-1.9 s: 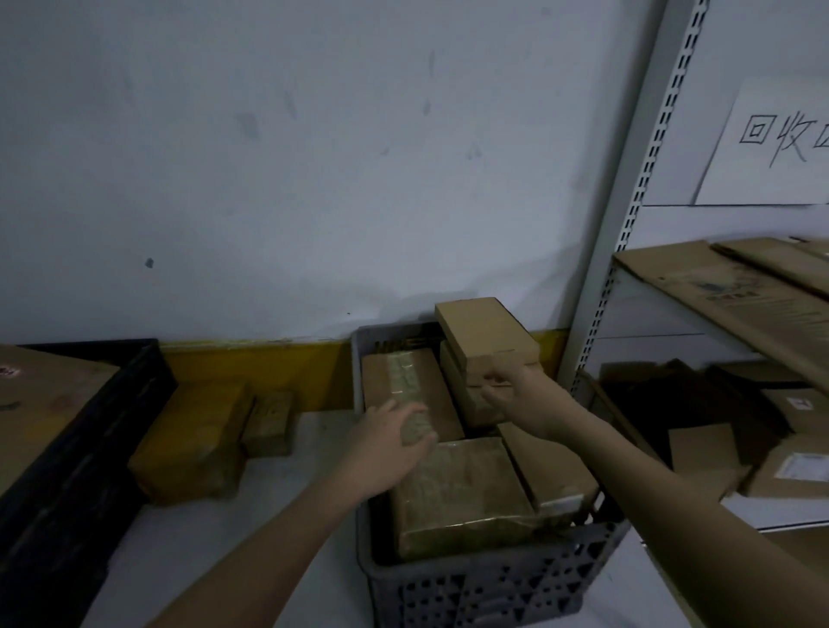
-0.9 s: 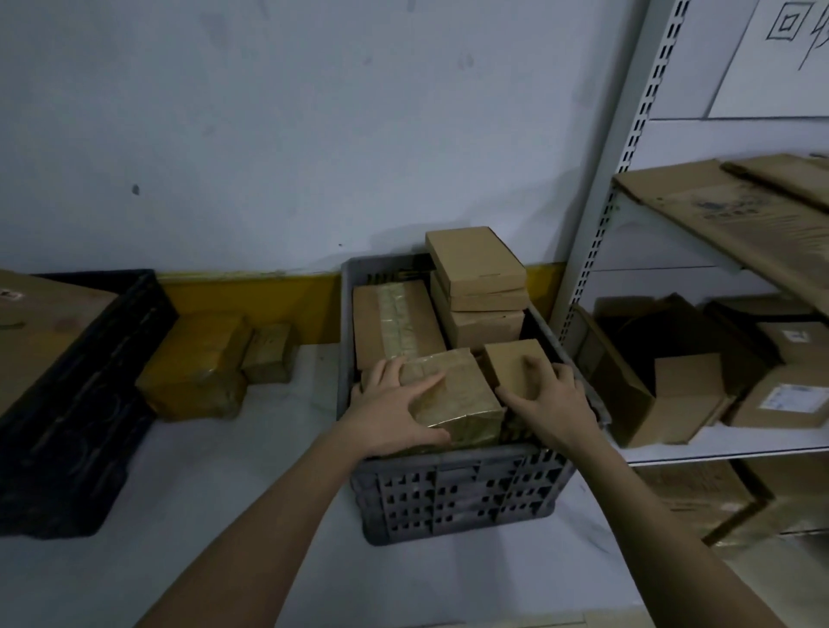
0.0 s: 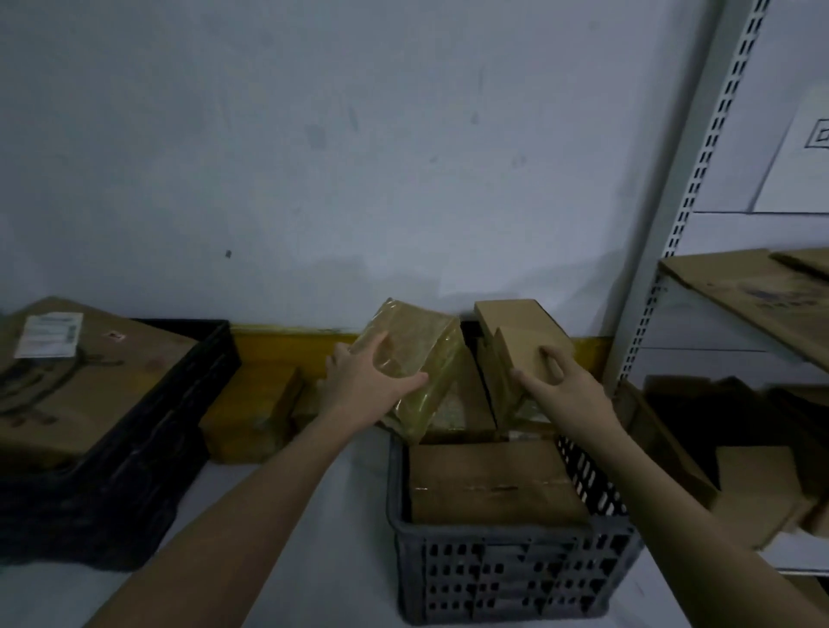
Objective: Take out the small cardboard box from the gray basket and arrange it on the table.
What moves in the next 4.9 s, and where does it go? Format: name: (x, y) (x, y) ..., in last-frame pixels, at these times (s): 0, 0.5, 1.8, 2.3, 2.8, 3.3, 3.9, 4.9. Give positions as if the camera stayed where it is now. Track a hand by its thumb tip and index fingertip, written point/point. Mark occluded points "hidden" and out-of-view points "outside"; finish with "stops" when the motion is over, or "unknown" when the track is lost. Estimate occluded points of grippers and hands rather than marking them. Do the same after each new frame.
tape-wrapped small cardboard box: (412, 363) (281, 357) (258, 352) (272, 361) (324, 386) (366, 438) (356, 407) (359, 418)
narrow small box with white label: (531, 369) (379, 360) (310, 440) (300, 443) (300, 453) stops
left hand: (429, 374)/(385, 330) (297, 352)/(243, 338) (266, 347)/(239, 339) (281, 359)/(258, 349) (339, 388)/(314, 373) (382, 436)/(365, 424) (359, 434)/(367, 410) (271, 449)/(268, 439)
right hand: (512, 368)/(538, 344) (361, 360)/(392, 335) (282, 437)/(325, 431) (282, 447)/(310, 433) (340, 497)/(362, 479) (344, 547)/(363, 527) (347, 508)/(366, 484) (292, 484)/(308, 481)

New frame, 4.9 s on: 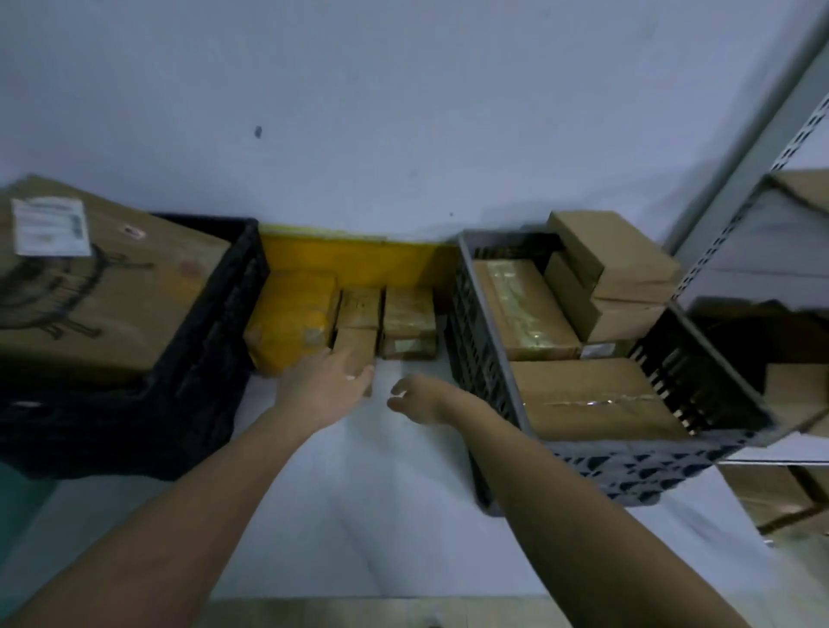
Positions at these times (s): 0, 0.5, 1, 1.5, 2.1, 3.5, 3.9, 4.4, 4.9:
flat plain brown box: (614, 249) (614, 249) (614, 249) (614, 249) (614, 243) (506, 234) (477, 246) (352, 277) (259, 337)
flat plain brown box: (627, 290) (627, 290) (627, 290) (627, 290) (627, 290) (614, 257) (578, 235) (477, 247) (381, 302)
left hand: (371, 364)/(354, 354) (453, 317)/(431, 287) (581, 286)/(547, 263) (616, 266)/(593, 264) (608, 253)/(582, 266) (477, 268)/(464, 267) (443, 292)/(418, 282) (314, 330)/(291, 320) (246, 376)/(226, 372)
right hand: (385, 398)/(392, 395) (509, 345)/(510, 325) (659, 322)/(662, 304) (700, 265)/(706, 247) (681, 258)/(673, 249) (677, 250)/(676, 263) (632, 255)/(623, 251) (525, 268)/(526, 264) (414, 321)/(421, 311)

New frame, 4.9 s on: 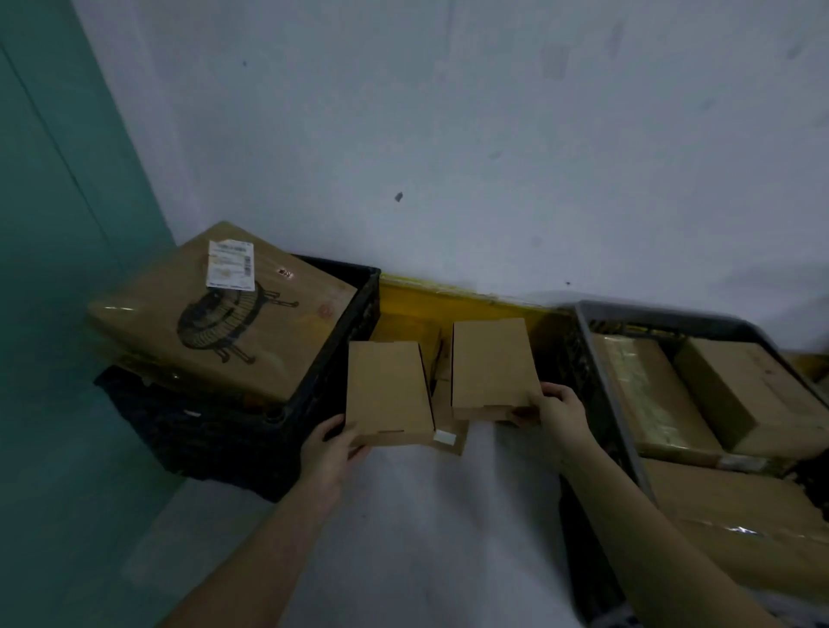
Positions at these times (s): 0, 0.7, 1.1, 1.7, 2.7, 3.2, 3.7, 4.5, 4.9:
flat plain brown box: (389, 391) (392, 352) (390, 348) (388, 349) (384, 365) stops
flat plain brown box: (494, 368) (475, 371) (467, 364) (453, 365) (433, 344) (403, 332) (390, 330) stops
left hand: (366, 423)/(345, 414) (398, 393)/(384, 364) (410, 400)/(406, 366) (375, 401)/(383, 373) (378, 358)/(380, 325) (344, 360)/(341, 321) (344, 362)/(342, 324) (559, 330)/(544, 303) (681, 372)/(652, 340)
right hand: (530, 395)/(537, 385) (509, 398)/(509, 391) (501, 392)/(501, 384) (487, 396)/(488, 388) (462, 374)/(465, 366) (415, 357)/(431, 353) (410, 343)/(425, 346) (608, 335)/(613, 329) (776, 380)/(787, 369)

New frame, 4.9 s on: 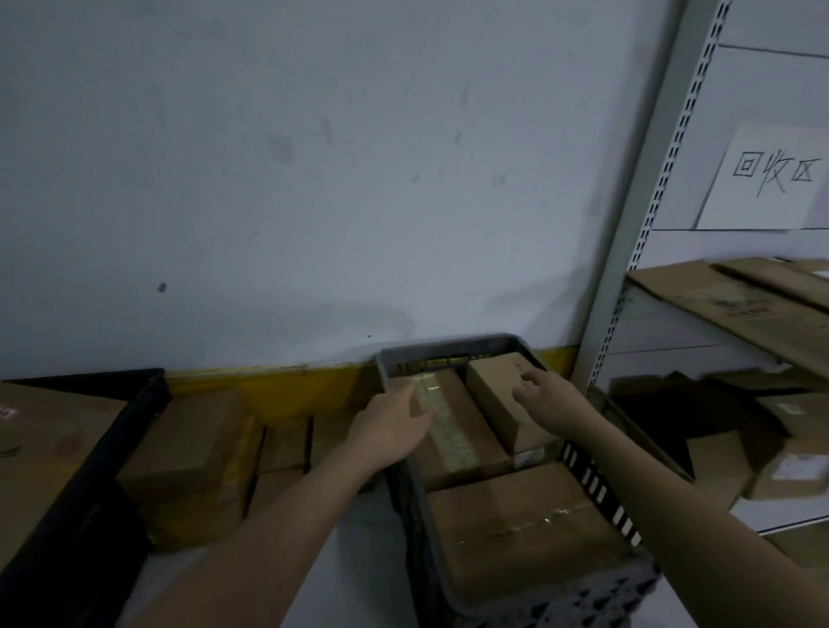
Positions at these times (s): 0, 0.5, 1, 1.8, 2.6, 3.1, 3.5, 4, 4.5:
brown box with black printed text: (509, 399) (513, 393) (484, 326) (444, 387) (368, 356) (249, 438) (164, 487) (148, 500) (147, 613)
small box with yellow tape edge: (531, 456) (531, 456) (531, 456) (520, 412) (529, 335) (408, 348) (324, 374) (258, 436) (293, 550)
left hand: (437, 404)/(419, 378) (534, 412)/(521, 418) (489, 341)/(462, 337) (440, 420)/(422, 403) (374, 394)/(345, 384) (214, 488)/(212, 475) (92, 551)/(85, 534) (42, 560)/(56, 532) outside
right hand: (511, 386)/(522, 372) (556, 405)/(564, 402) (542, 340)/(543, 348) (531, 428)/(545, 437) (554, 359)/(549, 354) (439, 370)/(445, 353) (363, 388)/(374, 372) (296, 454)/(322, 430) (325, 569)/(354, 540)

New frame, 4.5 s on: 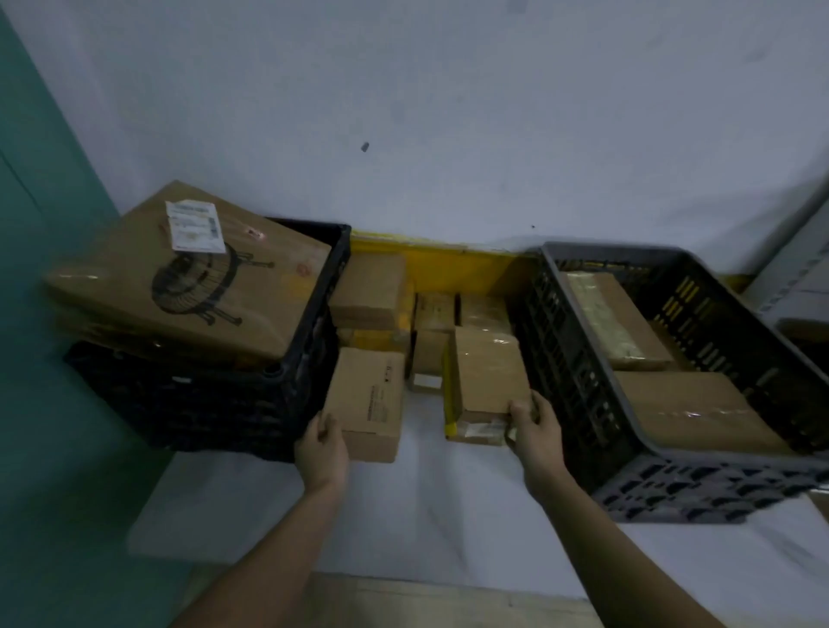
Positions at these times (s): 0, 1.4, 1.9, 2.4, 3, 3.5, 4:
large box with clear tape seam: (693, 413) (693, 413) (693, 413) (693, 413) (693, 413) (702, 415) (729, 392)
left hand: (328, 414)/(326, 407) (375, 456)/(381, 411) (395, 434)/(381, 416) (503, 318)/(483, 295) (645, 368)/(620, 340) (684, 414)/(652, 377) (699, 379)/(671, 339)
right hand: (516, 400)/(532, 388) (500, 398)/(515, 392) (498, 379)/(502, 372) (539, 308)/(536, 309) (707, 375)/(704, 373) (723, 409)/(732, 407) (756, 379)/(768, 369)

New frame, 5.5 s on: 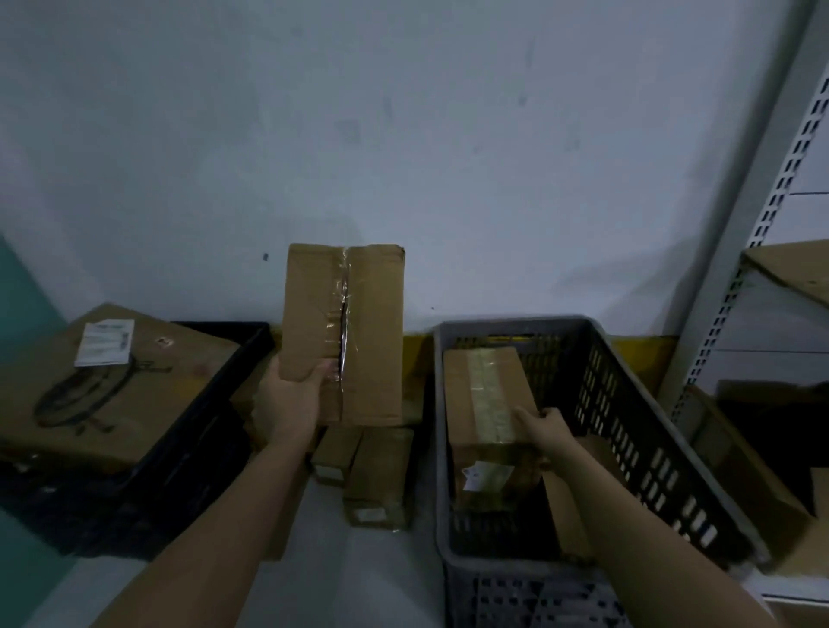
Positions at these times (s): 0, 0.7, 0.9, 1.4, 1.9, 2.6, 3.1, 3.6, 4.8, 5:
large box with clear tape seam: (343, 333) (326, 344) (330, 335) (302, 341) (134, 394) outside outside outside (53, 627) (53, 627)
large box with wide yellowish tape: (492, 417) (506, 397) (524, 353) (508, 299) (373, 342) outside outside (310, 626) (278, 616) (278, 616)
left hand: (331, 358)/(299, 351) (312, 369)/(281, 366) (317, 359)/(283, 359) (287, 367)/(248, 366) (108, 432)/(83, 423) outside outside outside (208, 525)/(229, 478) (297, 476)/(304, 447)
right hand: (515, 405)/(543, 413) (546, 399)/(547, 409) (571, 354)/(572, 364) (571, 318)/(565, 320) (442, 377)/(434, 375) (358, 591)/(360, 591) outside/(243, 612) outside/(284, 591) (263, 541)/(291, 504) (361, 477)/(378, 468)

